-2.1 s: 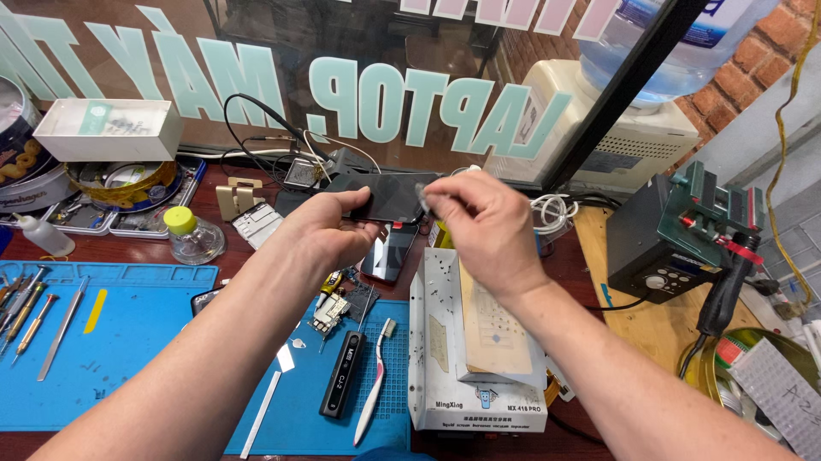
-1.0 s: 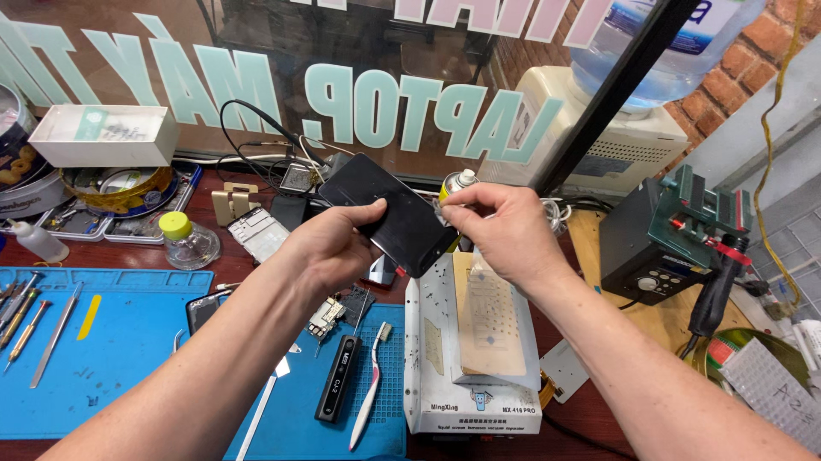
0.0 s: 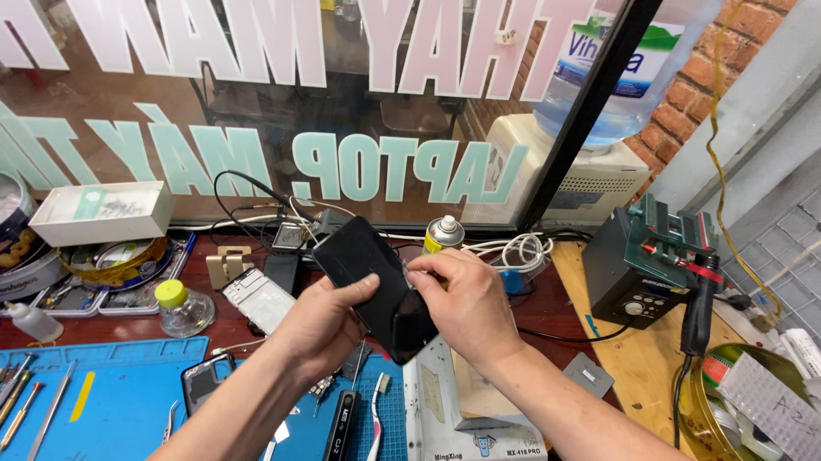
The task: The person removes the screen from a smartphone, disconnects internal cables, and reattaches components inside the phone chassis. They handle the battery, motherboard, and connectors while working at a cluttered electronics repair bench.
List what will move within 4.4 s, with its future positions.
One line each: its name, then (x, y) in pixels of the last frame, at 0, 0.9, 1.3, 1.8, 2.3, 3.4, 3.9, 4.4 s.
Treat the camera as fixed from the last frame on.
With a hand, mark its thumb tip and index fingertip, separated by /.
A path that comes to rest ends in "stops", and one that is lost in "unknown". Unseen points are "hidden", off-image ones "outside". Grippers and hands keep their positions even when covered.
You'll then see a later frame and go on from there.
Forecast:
black smartphone screen and chassis: (377, 289) (385, 308) (379, 302) (430, 348) (432, 363) (436, 370) (435, 368) (469, 346)
small grey cleaning cloth: (409, 275) (412, 295) (411, 295) (514, 301) (490, 333) (461, 312) (460, 310) (518, 315)
left hand: (375, 280)/(386, 271) (383, 299)/(393, 290) (377, 297)/(388, 290) (444, 337)/(449, 326) (455, 346)/(439, 337) (456, 349)/(440, 340) (456, 347)/(440, 338) (450, 314)/(446, 318)
right hand: (415, 273)/(414, 267) (417, 293)/(416, 287) (414, 293)/(414, 286) (520, 296)/(521, 291) (494, 330)/(495, 323) (472, 315)/(471, 309) (470, 314)/(470, 309) (518, 304)/(516, 302)

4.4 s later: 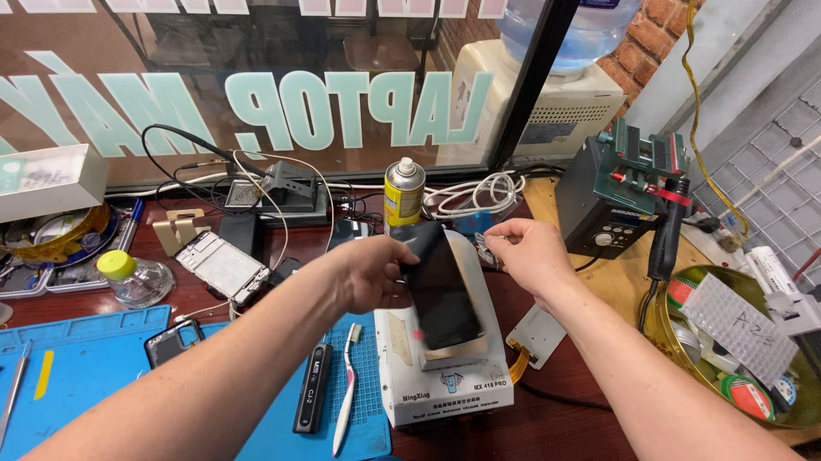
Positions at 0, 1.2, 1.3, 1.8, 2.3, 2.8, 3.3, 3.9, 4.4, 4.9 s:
black smartphone screen and chassis: (439, 287) (437, 302) (435, 299) (433, 300) (428, 297) (410, 245) (450, 221) (433, 255) (402, 329) (399, 333)
small grey cleaning cloth: (488, 251) (410, 245) (419, 248) (463, 263) (511, 278) (500, 283) (471, 257) (468, 261) (465, 264) (445, 282)
left hand: (418, 256)/(415, 261) (419, 282)/(411, 297) (418, 283)/(410, 296) (418, 284)/(412, 299) (404, 281)/(405, 295) (385, 250)/(394, 258) (404, 242)/(408, 253) (430, 230)/(430, 213) (414, 305)/(408, 296) (416, 308)/(407, 304)
right hand: (487, 240)/(485, 238) (417, 249)/(416, 241) (426, 255)/(425, 248) (434, 261)/(433, 257) (516, 271)/(511, 271) (512, 254)/(493, 267) (464, 226)/(465, 223) (450, 249)/(442, 246) (466, 261)/(464, 251) (452, 287)/(450, 281)

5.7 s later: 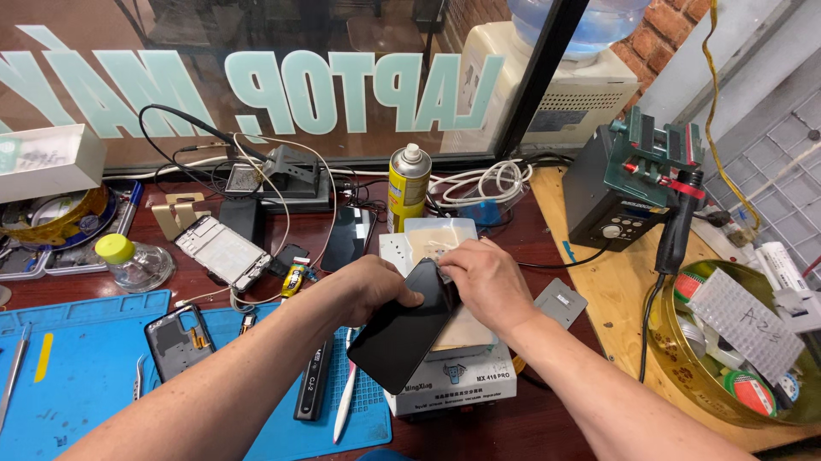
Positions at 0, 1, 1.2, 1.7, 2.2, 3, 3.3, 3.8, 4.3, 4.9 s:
black smartphone screen and chassis: (404, 325) (403, 328) (402, 326) (424, 266) (427, 275) (427, 274) (429, 274) (422, 272) (421, 274) (421, 262)
small grey cleaning cloth: (443, 271) (458, 285) (446, 274) (502, 243) (429, 233) (458, 289) (439, 250) (453, 279) (441, 260) (505, 286)
left hand: (423, 299)/(416, 294) (421, 301)/(413, 297) (422, 301)/(415, 296) (410, 246)/(417, 254) (416, 255)/(407, 257) (418, 255)/(405, 261) (418, 255)/(407, 261) (416, 256)/(403, 262) (417, 256)/(406, 261) (409, 237)/(412, 241)
right hand: (447, 269)/(445, 267) (462, 282)/(460, 279) (452, 275)/(452, 272) (507, 242)/(507, 239) (434, 231)/(433, 229) (460, 276)/(460, 275) (445, 247)/(445, 245) (459, 275)/(460, 277) (446, 254)/(448, 257) (506, 279)/(500, 280)

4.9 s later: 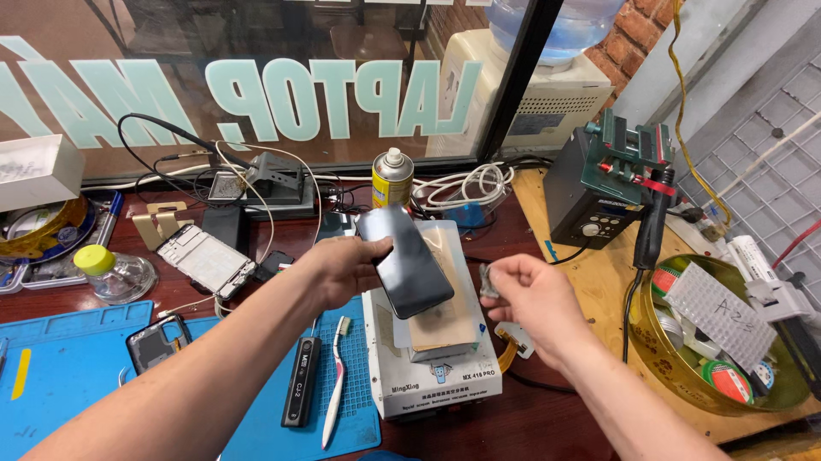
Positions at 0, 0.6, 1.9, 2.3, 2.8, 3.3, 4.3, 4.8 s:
black smartphone screen and chassis: (405, 261) (401, 209) (395, 248) (424, 264) (429, 274) (431, 279) stops
small grey cleaning cloth: (489, 282) (461, 263) hidden (496, 274) hidden hidden hidden hidden
left hand: (393, 237)/(397, 242) (378, 187)/(388, 194) (380, 208)/(415, 219) (418, 258)/(423, 250) (421, 269)/(405, 265) (423, 276)/(401, 272) (237, 282)/(240, 297) (292, 333)/(264, 319)
right hand: (490, 274)/(484, 275) (456, 203)/(434, 230) (481, 216)/(473, 206) (507, 261)/(508, 262) (470, 243)/(466, 244) (457, 262)/(459, 242) (297, 322)/(306, 305) (312, 314)/(322, 303)

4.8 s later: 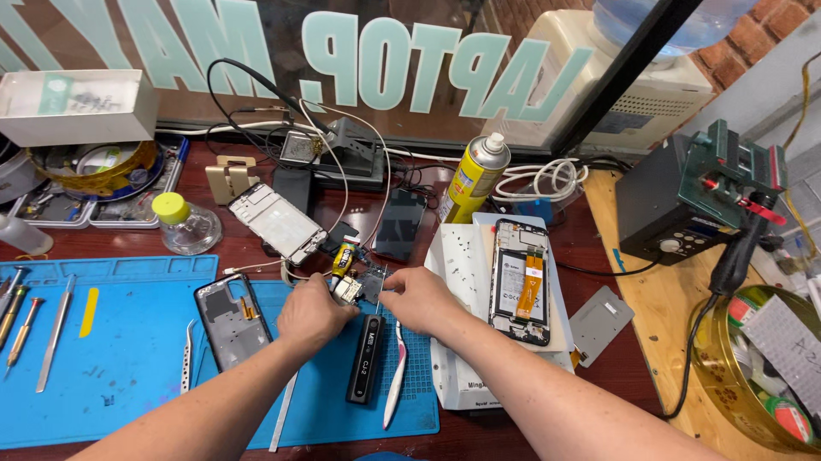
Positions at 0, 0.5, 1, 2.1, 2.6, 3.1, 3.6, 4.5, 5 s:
blue phone motherboard with metal shields: (345, 289) (330, 284) (314, 259) (548, 216) (546, 212) (528, 233) stops
left hand: (353, 312)/(325, 294) (334, 295)/(323, 292) (356, 200)/(358, 197) (552, 280)/(545, 264) (545, 274)/(537, 258) (541, 296)/(530, 270) (517, 263)/(508, 244) (499, 240)/(507, 215) (502, 240)/(507, 214)
right hand: (384, 298)/(389, 286) (385, 270)/(386, 262) (402, 200)/(399, 178) (566, 223)/(562, 217) (565, 215)/(560, 212) (551, 228)/(543, 226) (547, 230)/(541, 227) (548, 233)/(546, 224) (549, 232)/(547, 224)

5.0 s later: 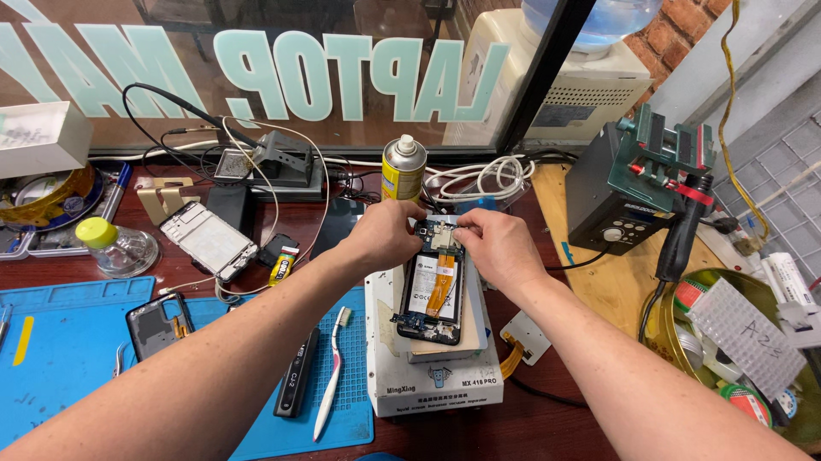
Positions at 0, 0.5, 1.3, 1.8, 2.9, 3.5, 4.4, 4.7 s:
curved metal tweezers: (118, 361) (118, 361) (118, 361) (118, 361) (118, 361) (118, 361) (90, 425) hidden
left hand: (415, 242)/(423, 216) (420, 250)/(424, 218) (340, 244)/(340, 235) (328, 262)/(329, 264) (169, 277)/(169, 283) (100, 332)/(98, 332) (160, 330)/(163, 340) (184, 324)/(184, 334)
right hand: (457, 231)/(458, 223) (457, 235)/(458, 222) (449, 206)/(453, 195) (429, 209)/(432, 204) (296, 310)/(302, 300) (288, 348)/(297, 344) (277, 349)/(289, 341) (283, 318)/(293, 309)

